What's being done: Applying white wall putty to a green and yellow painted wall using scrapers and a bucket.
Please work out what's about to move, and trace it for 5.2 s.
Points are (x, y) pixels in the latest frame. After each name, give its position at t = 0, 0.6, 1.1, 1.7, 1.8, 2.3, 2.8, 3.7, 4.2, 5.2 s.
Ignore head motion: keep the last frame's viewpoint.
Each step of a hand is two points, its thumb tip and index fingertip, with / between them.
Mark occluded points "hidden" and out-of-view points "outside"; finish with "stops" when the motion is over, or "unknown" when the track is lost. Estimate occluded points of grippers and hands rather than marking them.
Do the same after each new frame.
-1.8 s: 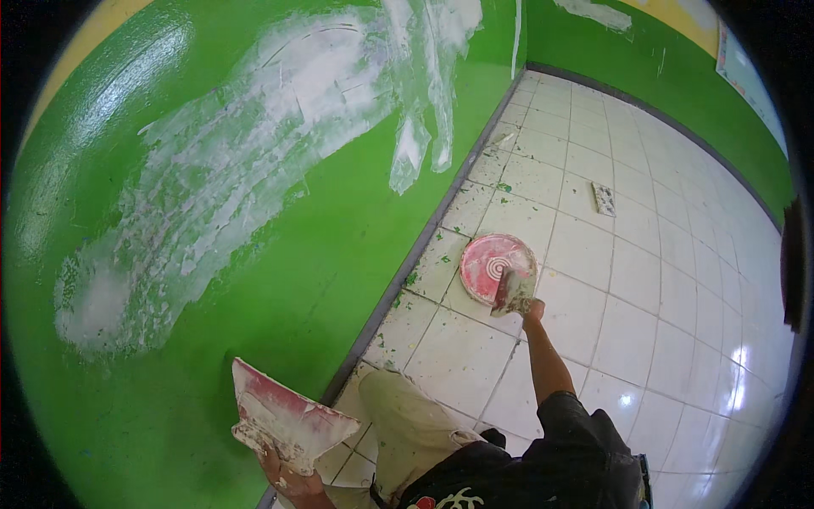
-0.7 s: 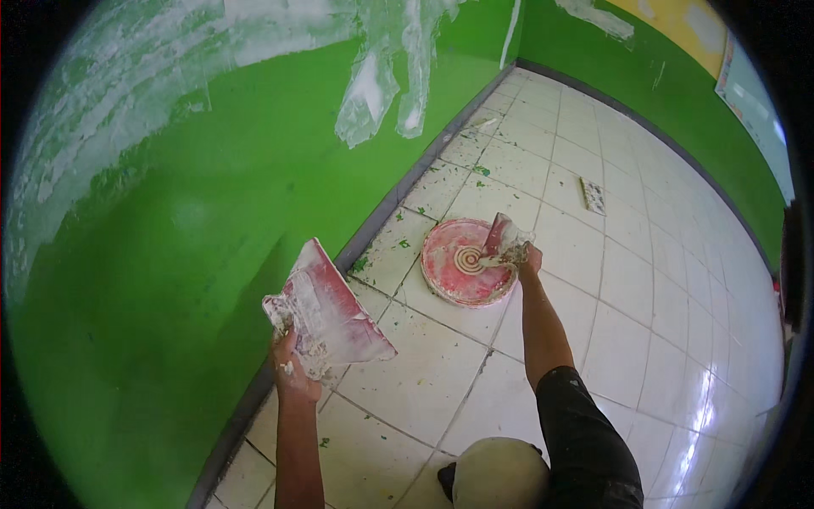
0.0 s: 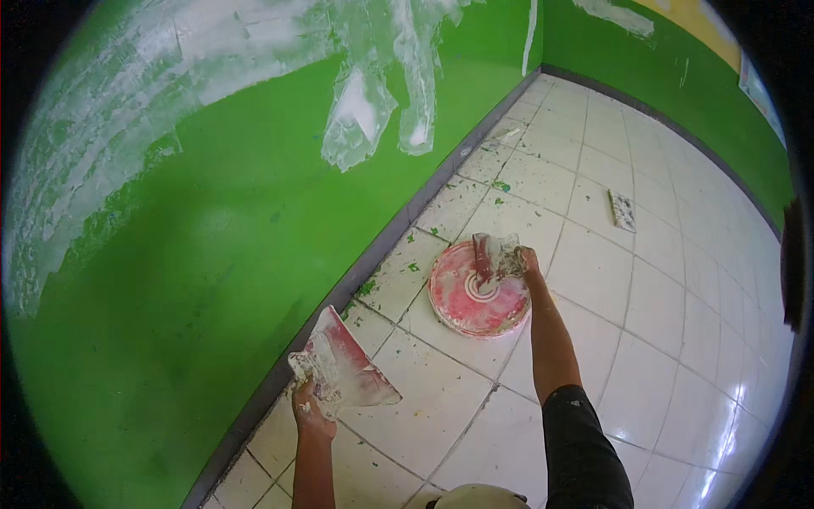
wide red putty scraper: (340, 366) (319, 387) (335, 399) (357, 409) (350, 419) (362, 416) (366, 416) (363, 458) (367, 416) (368, 429)
smaller red putty scraper: (495, 257) (438, 336) (395, 317) (420, 336) (417, 351) (454, 416) (469, 420) (466, 447) (478, 408) (450, 418)
left hand: (312, 380)/(316, 361) (297, 392)/(302, 381) (311, 405)/(315, 395) (331, 420)/(334, 409) (318, 429)/(321, 419) (338, 414)/(349, 409) (343, 411)/(355, 406) (338, 447)/(350, 445) (343, 421)/(356, 411) (344, 435)/(358, 422)
right hand: (513, 256)/(514, 247) (462, 324)/(455, 320) (400, 309)/(396, 297) (423, 321)/(419, 314) (416, 335)/(415, 329) (465, 405)/(462, 389) (478, 423)/(478, 400) (476, 458)/(487, 441) (488, 417)/(505, 404) (457, 430)/(472, 411)

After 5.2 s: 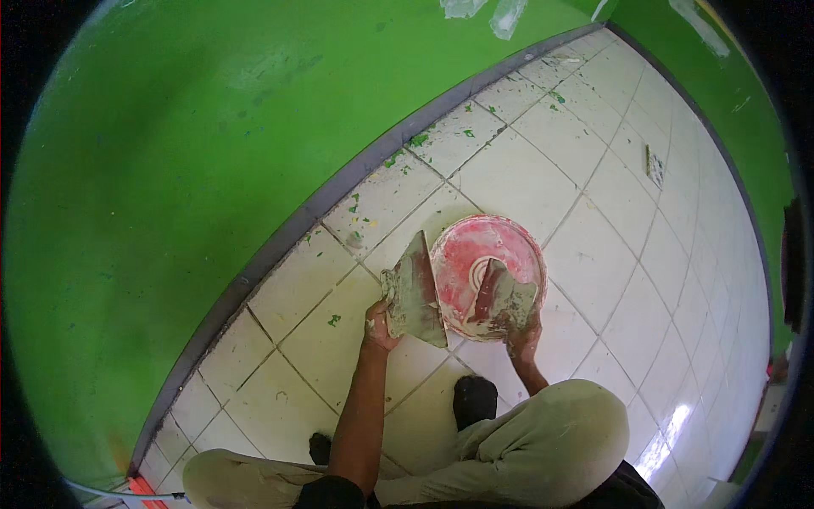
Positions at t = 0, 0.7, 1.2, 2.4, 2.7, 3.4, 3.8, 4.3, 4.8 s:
wide red putty scraper: (413, 294) (410, 293) (446, 268) (437, 249) (440, 250) (424, 258) (438, 258) (438, 259) (393, 243)
smaller red putty scraper: (501, 299) (478, 277) (554, 258) (545, 254) (502, 280) (540, 244) (496, 297) (514, 244) (540, 286)
left hand: (387, 298)/(403, 285) (383, 299)/(400, 283) (414, 273)/(430, 253) (409, 257)/(417, 232) (413, 260)/(418, 232) (395, 261)/(406, 248) (410, 266)/(428, 247) (408, 263)/(424, 237) (365, 251)/(374, 232)
right hand: (506, 314)/(524, 297) (486, 294)/(497, 284) (545, 288)/(549, 271) (548, 283)/(549, 275) (505, 297)/(505, 287) (539, 270)/(540, 254) (534, 307)/(516, 289) (532, 276)/(528, 255) (544, 295)/(544, 285)

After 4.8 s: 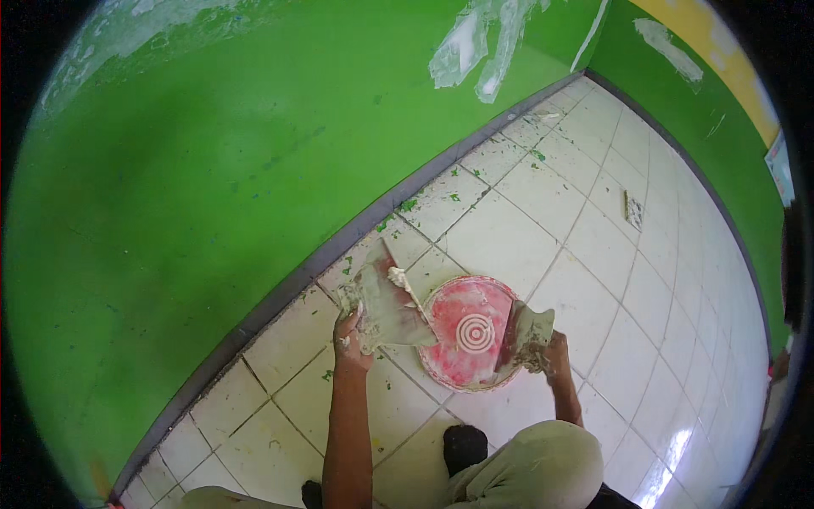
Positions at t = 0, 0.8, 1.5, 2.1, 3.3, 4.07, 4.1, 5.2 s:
wide red putty scraper: (385, 303) (384, 306) (413, 281) (396, 295) (429, 300) (396, 287) (393, 287) (371, 302)
smaller red putty scraper: (525, 338) (472, 300) (443, 341) (439, 353) (480, 317) (491, 326) (496, 320) (498, 297)
left hand: (359, 310)/(367, 293) (369, 318)/(374, 306) (385, 282)/(397, 277) (370, 296)/(379, 288) (401, 297)/(416, 282) (366, 294)/(376, 280) (361, 294)/(371, 281) (345, 308)/(352, 294)
right hand: (529, 346)/(529, 337) (488, 316)/(479, 303) (469, 345)/(443, 338) (452, 353)/(441, 353) (494, 333)/(486, 318) (503, 335)/(497, 326) (505, 330)/(500, 320) (504, 313)/(487, 301)

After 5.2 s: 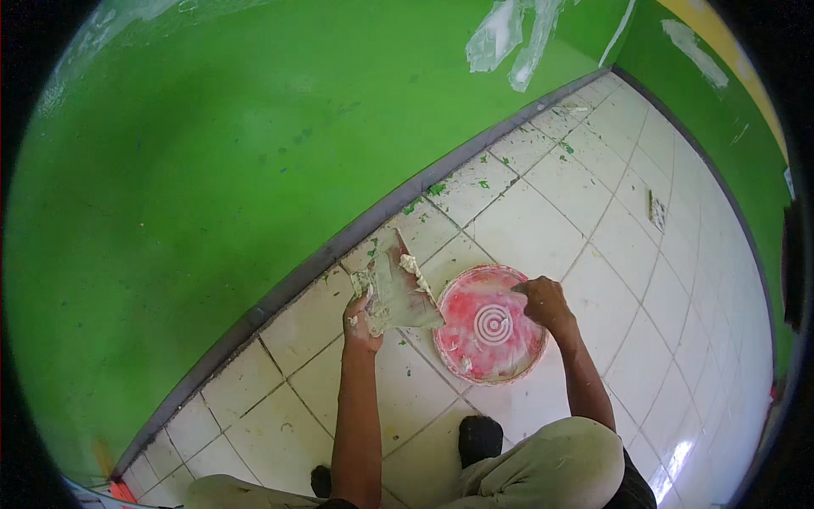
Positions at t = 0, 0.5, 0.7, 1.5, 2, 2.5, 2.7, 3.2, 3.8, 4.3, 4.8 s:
wide red putty scraper: (394, 286) (407, 287) (403, 287) (405, 290) (400, 302) (394, 334) (392, 337) (401, 349) (410, 354) (410, 352) (410, 344)
smaller red putty scraper: (521, 289) (491, 356) (529, 306) (460, 338) (493, 348) (510, 326) (512, 328) (505, 350) (497, 354) (491, 365) (495, 340)
left hand: (367, 292)/(375, 277) (375, 289)/(384, 275) (375, 289)/(384, 276) (373, 292)/(382, 279) (369, 302)/(380, 287) (369, 331)/(378, 316) (369, 336)/(373, 323) (375, 351)/(381, 342) (392, 357)/(395, 343) (394, 356)/(396, 339) (388, 348)/(395, 329)
right hand: (527, 305)/(511, 292) (505, 360)/(485, 347) (532, 322)/(526, 306) (484, 345)/(460, 334) (512, 355)/(495, 349) (518, 322)/(507, 294) (514, 328)/(497, 296) (511, 350)/(495, 310) (503, 356)/(489, 317) (500, 361)/(494, 341) (502, 336)/(506, 319)

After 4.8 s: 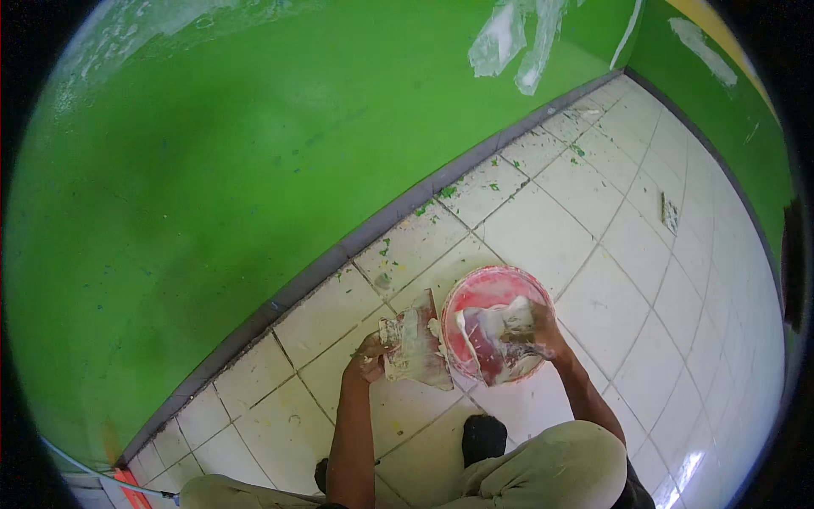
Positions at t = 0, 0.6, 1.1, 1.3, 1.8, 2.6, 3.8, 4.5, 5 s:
wide red putty scraper: (415, 342) (441, 311) (450, 299) (450, 297) (439, 303) (477, 281) (471, 285) (428, 315) (425, 327)
smaller red putty scraper: (499, 338) (504, 324) (542, 279) (528, 306) (495, 328) (512, 304) (564, 263) (487, 344) (499, 336)
left hand: (393, 345)/(401, 327) (412, 319)/(432, 292) (418, 307)/(437, 282) (417, 306)/(434, 281) (422, 306)/(431, 280) (462, 302)/(457, 291) (442, 317)/(456, 287) (405, 305)/(406, 274) (405, 317)/(407, 287)
right hand: (505, 335)/(509, 318) (525, 349)/(515, 332) (548, 305)/(555, 295) (531, 324)/(535, 310) (508, 347)/(504, 331) (541, 303)/(530, 296) (583, 273)/(569, 258) (509, 304)/(485, 292) (521, 299)/(498, 288)

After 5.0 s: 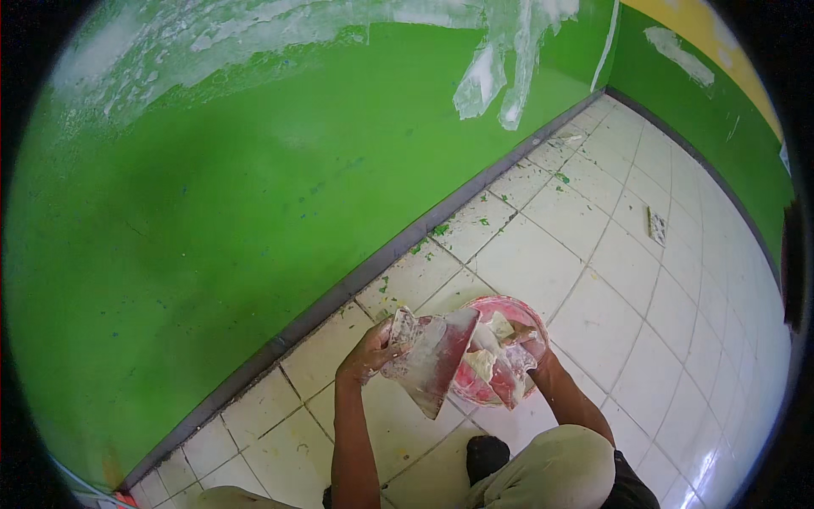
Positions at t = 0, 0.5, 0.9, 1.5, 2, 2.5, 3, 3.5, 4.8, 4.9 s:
wide red putty scraper: (429, 354) (405, 355) (359, 334) (274, 300) (205, 379) (205, 339) (188, 363) (203, 344) (111, 361) (118, 362)
smaller red putty scraper: (499, 359) (517, 308) (447, 168) outside outside outside outside (227, 16) (133, 170) (186, 122)
left hand: (411, 345)/(412, 317) (393, 347)/(391, 323) (335, 319)/(338, 301) (240, 272)/(254, 260) (177, 356)/(187, 347) (176, 313)/(186, 310) (155, 342)/(163, 331) (154, 336)/(177, 311) (84, 393)/(94, 350) (92, 399)/(101, 359)
right hand: (517, 323)/(496, 315) (538, 289)/(517, 283) (481, 185)/(466, 162) (446, 9)/(464, 9) (188, 63)/(204, 19) (176, 5)/outside (307, 20)/outside (223, 70)/(226, 41) (165, 209)/(134, 163) (209, 167)/(186, 114)

